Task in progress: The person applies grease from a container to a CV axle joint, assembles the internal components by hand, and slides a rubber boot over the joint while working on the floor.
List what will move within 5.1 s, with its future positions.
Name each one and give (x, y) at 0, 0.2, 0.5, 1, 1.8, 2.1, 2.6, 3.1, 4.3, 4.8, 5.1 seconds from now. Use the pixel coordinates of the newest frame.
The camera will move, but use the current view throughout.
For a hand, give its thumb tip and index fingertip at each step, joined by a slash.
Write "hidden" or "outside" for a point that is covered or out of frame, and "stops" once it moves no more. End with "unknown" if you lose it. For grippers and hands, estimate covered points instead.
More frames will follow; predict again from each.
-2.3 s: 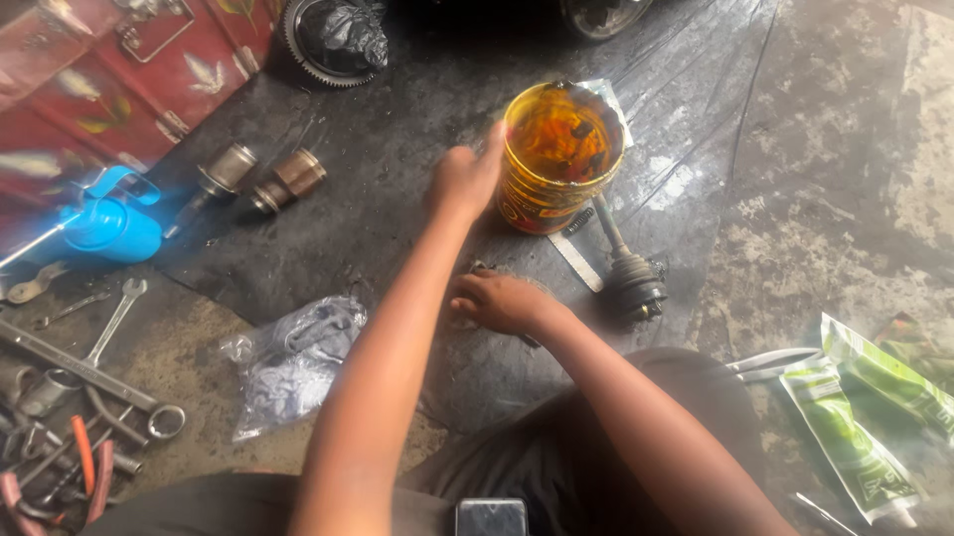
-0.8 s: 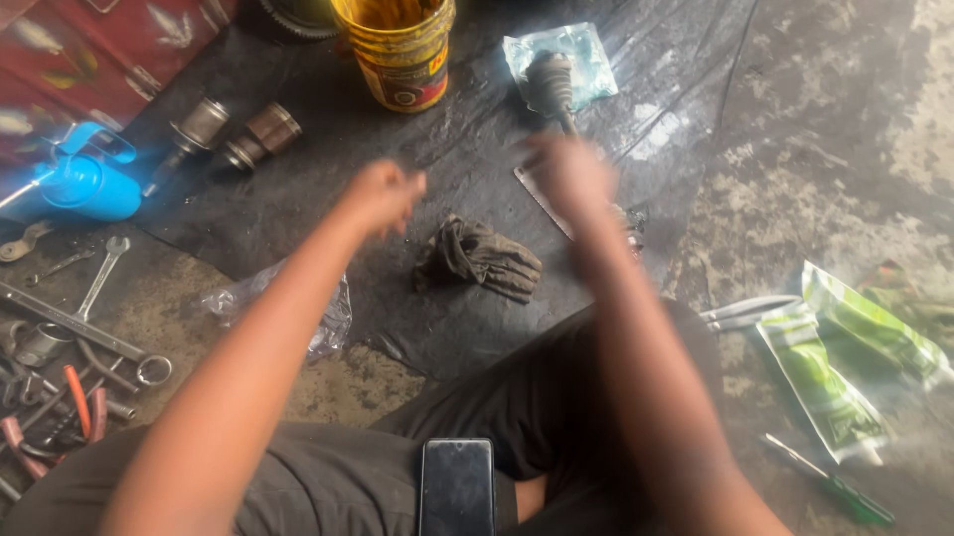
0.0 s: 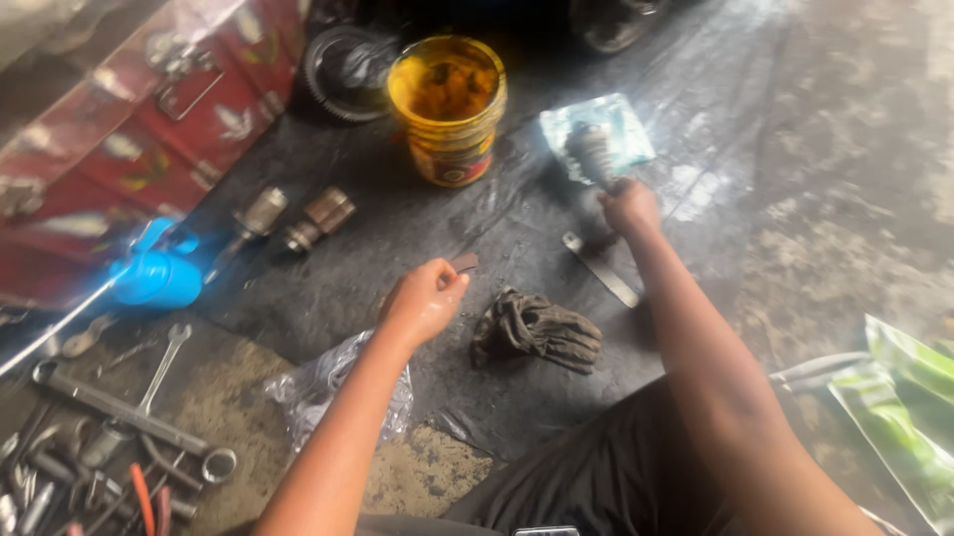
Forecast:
CV axle with rubber boots: (626, 216) (638, 236) (578, 318) (539, 323) (556, 285) (552, 278) (553, 278) (544, 283) (492, 265) (499, 259) (497, 254)
metal boot clamp ring: hidden hidden hidden (480, 279) (415, 270) (367, 263) (359, 258) (351, 254) stops
left hand: (468, 280)/(453, 287) (459, 270)/(445, 273) (486, 285)/(429, 207) (502, 316)/(482, 213) (395, 277)/(358, 178) (357, 239)/(330, 209) (414, 243)/(368, 203) (477, 317)/(471, 276) (414, 303)/(408, 263) (507, 285)/(513, 254) (520, 264)/(529, 247)
right hand: (600, 196)/(614, 189) (607, 209)/(615, 201) (562, 274)/(564, 271) (545, 285)/(540, 278) (543, 273)/(539, 259) (535, 272)/(533, 259) (536, 274)/(533, 260) (529, 285)/(514, 275) (652, 256)/(651, 224) (642, 235)/(643, 216) (678, 195)/(676, 186)

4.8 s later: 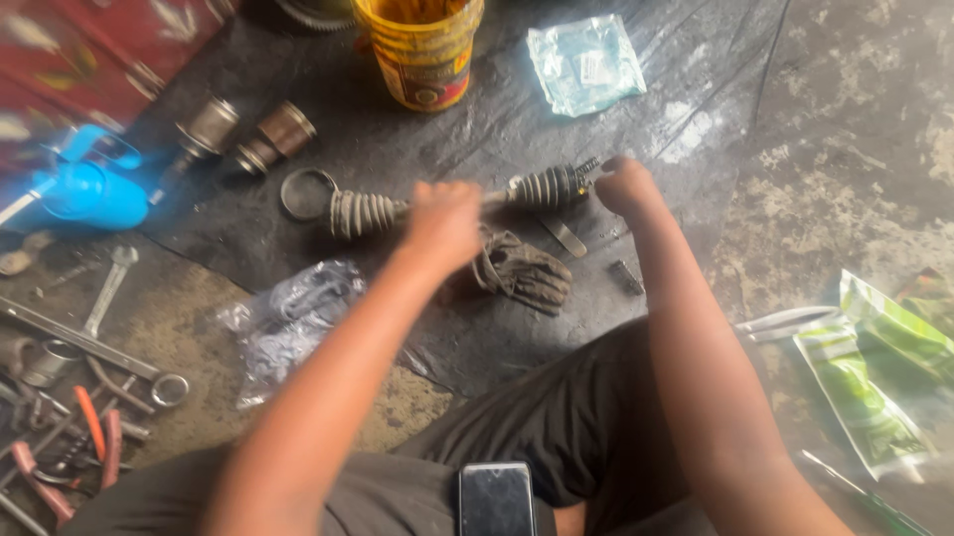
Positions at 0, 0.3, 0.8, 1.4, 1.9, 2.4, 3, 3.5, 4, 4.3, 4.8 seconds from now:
CV axle with rubber boots: (455, 201) (453, 197) (417, 173) (410, 189) (397, 201) (397, 201) (399, 219) (397, 201) (391, 170) stops
metal boot clamp ring: (309, 195) (309, 195) (309, 195) (309, 195) (295, 187) (265, 149) (219, 91) stops
left hand: (465, 229)/(472, 197) (479, 209)/(489, 190) (417, 188)/(440, 169) (423, 216)/(436, 210) (335, 207)/(314, 177) (265, 148)/(244, 111) (416, 249)/(425, 249) (415, 231)/(426, 229) (441, 148)/(414, 167) (450, 156)/(418, 171) (432, 173)/(425, 175)
right hand: (605, 180)/(606, 161) (640, 137)/(639, 128) (589, 134)/(581, 123) (552, 158)/(543, 144) (547, 163)/(535, 151) (543, 164)/(536, 153) (534, 200)/(523, 187) (542, 254)/(532, 235) (541, 200)/(516, 159) (534, 208)/(498, 183) (544, 212)/(487, 201)

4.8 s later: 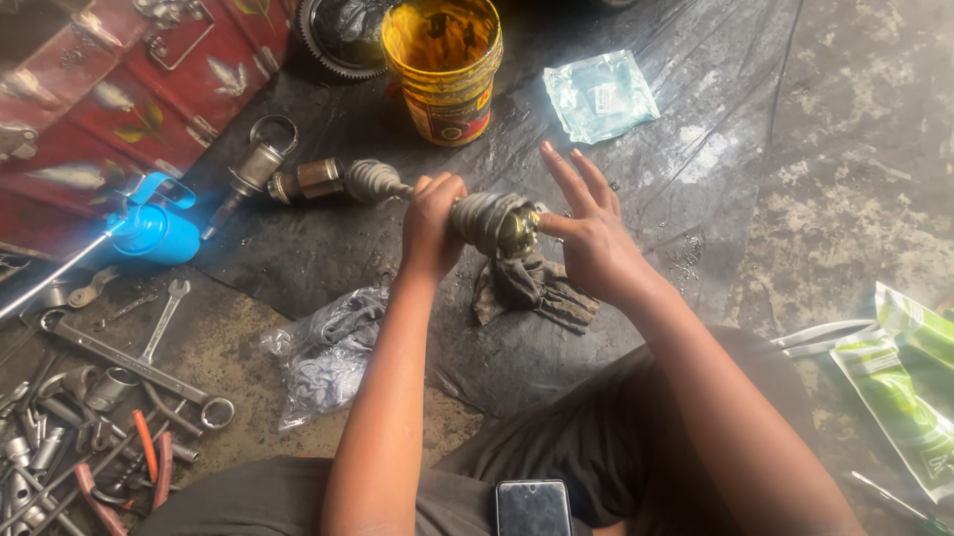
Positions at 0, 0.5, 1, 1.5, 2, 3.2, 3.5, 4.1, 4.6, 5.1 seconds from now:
CV axle with rubber boots: (434, 201) (439, 195) (453, 193) (458, 204) (449, 210) (439, 220) (437, 221) (443, 223) (442, 228) (444, 234)
left hand: (468, 203)/(462, 205) (483, 172)/(461, 190) (493, 167)/(478, 183) (497, 226)/(497, 200) (528, 233)/(524, 177) (520, 220)/(522, 150) (527, 204)/(506, 129) (540, 219)/(514, 151) (539, 217)/(525, 160) (541, 216)/(516, 157)
right hand: (582, 237)/(524, 228) (570, 263)/(520, 216) (546, 296)/(543, 222) (560, 252)/(548, 222) (553, 243)/(541, 213) (550, 236)/(532, 192) (543, 233)/(526, 193) (545, 228)/(530, 198) (556, 226)/(540, 187) (587, 221)/(592, 168)

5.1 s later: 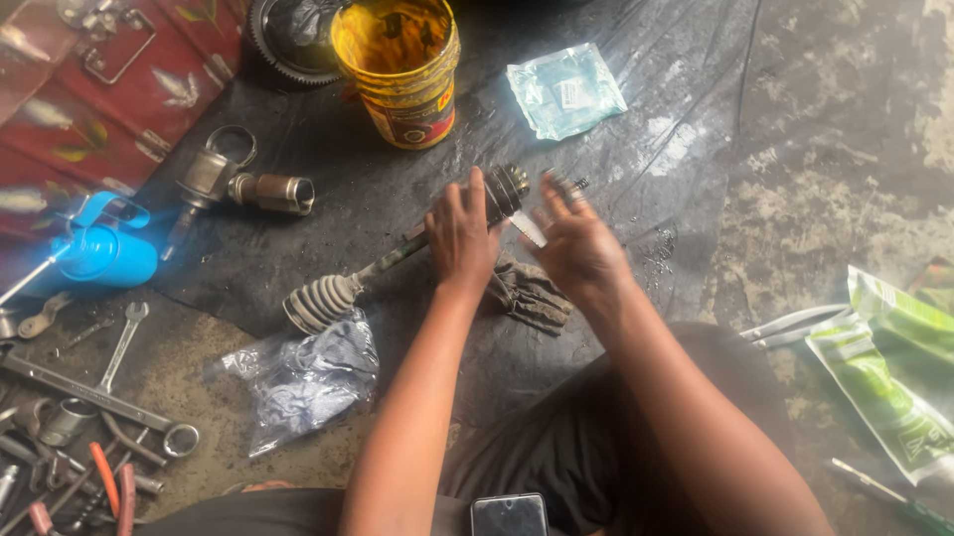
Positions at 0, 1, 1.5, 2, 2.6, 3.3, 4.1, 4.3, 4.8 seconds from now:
yellow grease bucket: (398, 70) (388, 76) (335, 184) (321, 174) (322, 175) (334, 171) (354, 168) stops
left hand: (505, 226)/(474, 169) (343, 78)/(344, 104) (305, 201)/(321, 211) (292, 174)/(313, 180) (288, 173)/(304, 182) (289, 174)/(308, 182) (521, 235)/(469, 176) (508, 232)/(477, 190) (503, 231)/(480, 194)
right hand: (547, 231)/(550, 177) (567, 182)/(561, 181) (493, 228)/(504, 149) (441, 166)/(367, 138) (414, 143)/(422, 80) (472, 117)/(440, 167) (549, 194)/(551, 180) (562, 216)/(537, 186) (554, 207)/(513, 181)

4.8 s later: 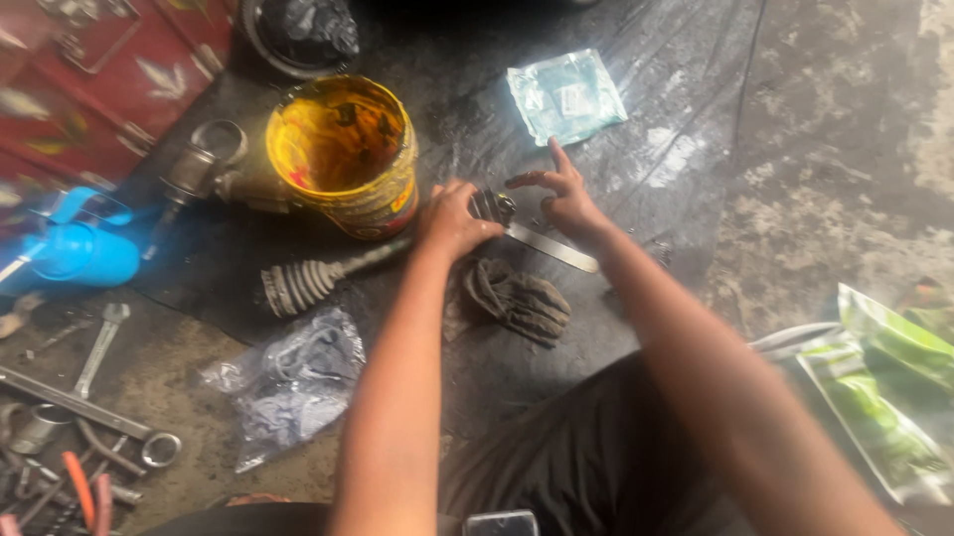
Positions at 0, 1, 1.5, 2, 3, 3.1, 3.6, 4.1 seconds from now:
yellow grease bucket: (346, 155) (346, 155) (346, 155) (346, 155) (432, 89) (478, 69) (490, 54) (490, 54)
CV axle with rubber boots: (388, 250) (389, 240) (333, 233) (232, 192) (228, 167) (253, 154) (374, 171) (374, 165)
left hand: (499, 233)/(478, 194) (490, 216)/(459, 167) (371, 226)/(298, 176) (232, 173)/(120, 122) (223, 175)/(127, 85) (266, 188)/(167, 84) (424, 228)/(394, 157) (451, 201)/(390, 121)
right hand: (553, 212)/(513, 183) (627, 129)/(621, 96) (494, 232)/(489, 222) (457, 197)/(493, 146) (483, 100)/(534, 78) (549, 82)/(526, 91) (500, 185)/(510, 115) (476, 234)/(454, 171)

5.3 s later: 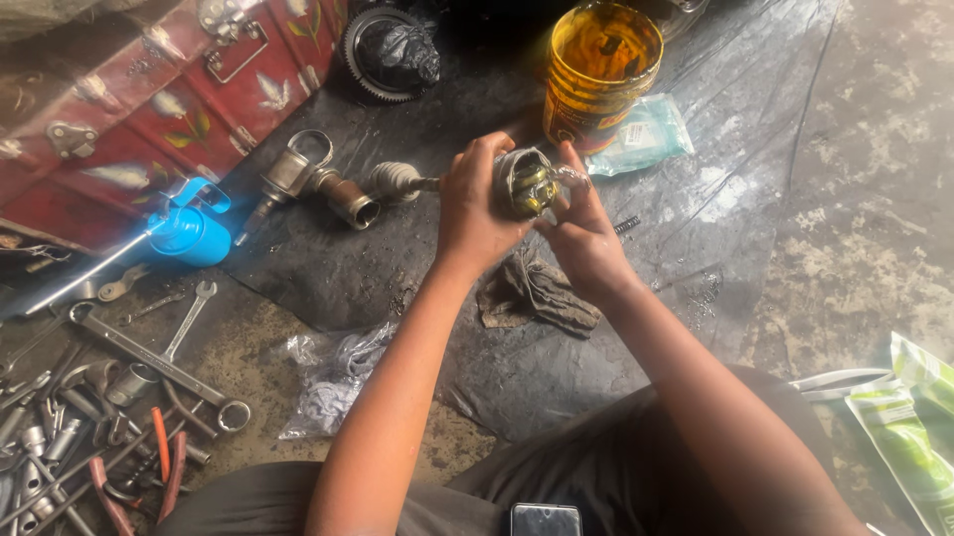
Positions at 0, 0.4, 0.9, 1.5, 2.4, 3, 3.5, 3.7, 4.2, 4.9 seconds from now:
CV axle with rubber boots: (471, 185) (473, 183) (475, 186) (472, 186) (462, 172) (464, 185) (473, 238) (480, 243) (484, 248) (479, 251)
left hand: (539, 207)/(508, 138) (547, 208)/(510, 136) (554, 216)/(514, 137) (547, 218)/(513, 140) (545, 196)/(473, 97) (519, 200)/(453, 115) (508, 217)/(498, 141) (509, 227)/(506, 141) (531, 232)/(514, 138) (526, 174)/(486, 141)
right hand: (554, 240)/(566, 146) (558, 245)/(571, 140) (589, 216)/(574, 163) (576, 228)/(563, 196) (630, 157)/(584, 125) (628, 166)/(578, 134) (560, 175)/(587, 141) (564, 176)/(579, 136) (554, 189)/(572, 143) (538, 208)/(564, 151)

